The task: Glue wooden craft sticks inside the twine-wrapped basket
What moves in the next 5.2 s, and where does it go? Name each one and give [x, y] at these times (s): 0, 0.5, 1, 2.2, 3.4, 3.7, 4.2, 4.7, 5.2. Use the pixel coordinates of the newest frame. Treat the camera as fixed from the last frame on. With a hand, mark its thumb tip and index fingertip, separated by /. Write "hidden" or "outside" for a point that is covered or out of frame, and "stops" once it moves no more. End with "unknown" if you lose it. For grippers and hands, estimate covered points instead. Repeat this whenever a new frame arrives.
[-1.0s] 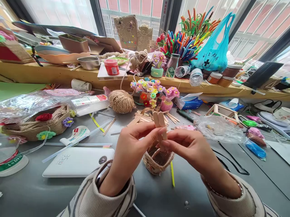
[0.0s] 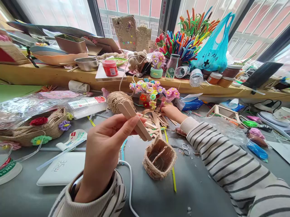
small twine-wrapped basket: [159, 159] [159, 159] [159, 159] [159, 159] [159, 159] [159, 159] [159, 161] [157, 165] [163, 166]
small bunch of wooden craft sticks: [135, 121] [137, 122] [141, 125] [149, 130] [154, 148] [171, 146] [172, 153] [164, 152] hidden
single wooden craft stick: hidden [163, 114] [174, 100] [156, 130] [158, 147] [177, 149] [174, 155] hidden hidden
left hand: [139, 117]/[141, 119] [143, 117]/[143, 120] [146, 121]/[147, 123] [157, 133]/[158, 123] [160, 138]/[164, 141] [156, 135]/[154, 130] [160, 140]/[161, 134] [161, 149]/[165, 147] [162, 151]/[166, 149]
right hand: [160, 116]/[160, 112] [164, 115]/[163, 111] [170, 102]/[172, 104] [155, 133]/[158, 137] [155, 133]/[161, 140] [185, 129]/[185, 133] [178, 143]/[181, 148] [167, 155]/[170, 160] [167, 153]/[168, 155]

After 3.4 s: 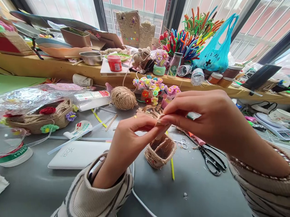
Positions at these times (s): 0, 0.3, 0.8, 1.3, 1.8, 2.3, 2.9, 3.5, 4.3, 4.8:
small twine-wrapped basket: [160, 151] [160, 151] [162, 149] [162, 154] [166, 156] [167, 154] [168, 154] [168, 156] [168, 155] [161, 152]
small bunch of wooden craft sticks: [159, 134] [173, 134] [172, 142] [165, 142] hidden hidden hidden hidden hidden [164, 149]
single wooden craft stick: [162, 134] [178, 136] [175, 144] hidden hidden hidden hidden hidden hidden hidden
left hand: [164, 126]/[167, 129] [159, 125]/[157, 122] [162, 131]/[162, 126] [163, 139]/[166, 137] [163, 141]/[167, 140] [163, 142]/[165, 141] [165, 140]/[168, 142] [168, 144]/[169, 146] [169, 142]/[168, 148] [159, 140]/[161, 146]
right hand: [160, 121]/[166, 127] [186, 119]/[186, 123] [179, 133]/[181, 138] [168, 146]/[170, 150] [167, 144]/[168, 146] [166, 143]/[168, 148] [170, 146]/[169, 152] [169, 145]/[168, 151] [168, 146]/[168, 151] [169, 148]/[169, 155]

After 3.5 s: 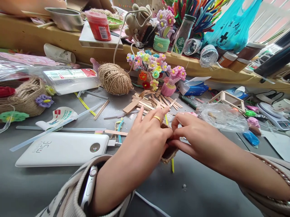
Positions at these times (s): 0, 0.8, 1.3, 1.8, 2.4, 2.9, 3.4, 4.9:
small twine-wrapped basket: [169, 151] [169, 150] [161, 146] [158, 144] [156, 146] [157, 142] [156, 106] [158, 86]
small bunch of wooden craft sticks: hidden hidden [165, 145] [160, 141] hidden hidden hidden hidden
single wooden craft stick: hidden hidden hidden hidden [124, 123] [122, 119] [102, 107] [130, 122]
left hand: [170, 138]/[170, 139] [172, 136]/[169, 142] [160, 136]/[163, 143] unknown
right hand: [170, 139]/[169, 144] [170, 140]/[169, 146] [170, 143]/[170, 150] [169, 144]/[170, 154] [165, 172]/[164, 165] [161, 147]/[166, 157] [173, 105]/[165, 104] [172, 93]/[165, 91]

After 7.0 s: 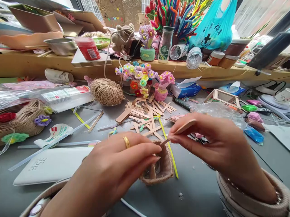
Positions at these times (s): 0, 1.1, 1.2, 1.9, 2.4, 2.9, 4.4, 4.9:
small twine-wrapped basket: [159, 165] [154, 156] [152, 153] [153, 151] [156, 155] [156, 154] [159, 154] [159, 155]
single wooden craft stick: [164, 143] [168, 136] [167, 136] hidden hidden hidden hidden hidden
left hand: [152, 155]/[163, 152] [139, 168]/[149, 126] [140, 167]/[148, 124] [149, 136]/[147, 119] [151, 141]/[151, 142] [149, 143]/[148, 139] [153, 143]/[155, 140] [153, 143]/[155, 140]
right hand: [173, 138]/[174, 140] [167, 139]/[166, 144] [167, 139]/[167, 144] [167, 137]/[173, 147] [166, 138]/[166, 143] [162, 143]/[159, 147] [161, 142]/[160, 142] [159, 144]/[158, 146]

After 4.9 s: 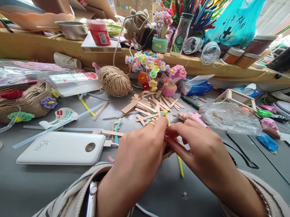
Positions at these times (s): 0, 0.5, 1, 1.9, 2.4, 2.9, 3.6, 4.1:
small twine-wrapped basket: [168, 149] [169, 149] [168, 150] [162, 144] [161, 144] [164, 145] [165, 147] [165, 147]
left hand: [161, 136]/[163, 133] [161, 135]/[163, 135] [162, 135]/[163, 133] [151, 138]/[164, 133] [151, 140]/[162, 136] [154, 138]/[163, 133] [157, 140]/[164, 134] [156, 139]/[165, 133]

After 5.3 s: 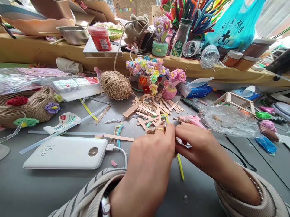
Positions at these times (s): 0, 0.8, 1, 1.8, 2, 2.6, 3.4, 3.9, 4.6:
small twine-wrapped basket: [174, 151] [174, 152] [173, 153] [170, 152] [171, 152] [171, 152] [172, 150] [168, 154] [161, 149]
left hand: [158, 141]/[165, 135] [159, 141]/[165, 138] [161, 141]/[166, 135] [155, 142]/[163, 132] [156, 143]/[164, 134] [155, 142]/[164, 139] [159, 141]/[165, 138] [157, 142]/[166, 132] [148, 146]/[160, 137]
right hand: [168, 138]/[177, 147] [169, 137]/[177, 148] [168, 137]/[176, 148] [166, 140]/[169, 145] [167, 139]/[169, 145] [167, 140]/[170, 145] [174, 135]/[174, 142] [168, 141]/[172, 149] [169, 142]/[172, 151]

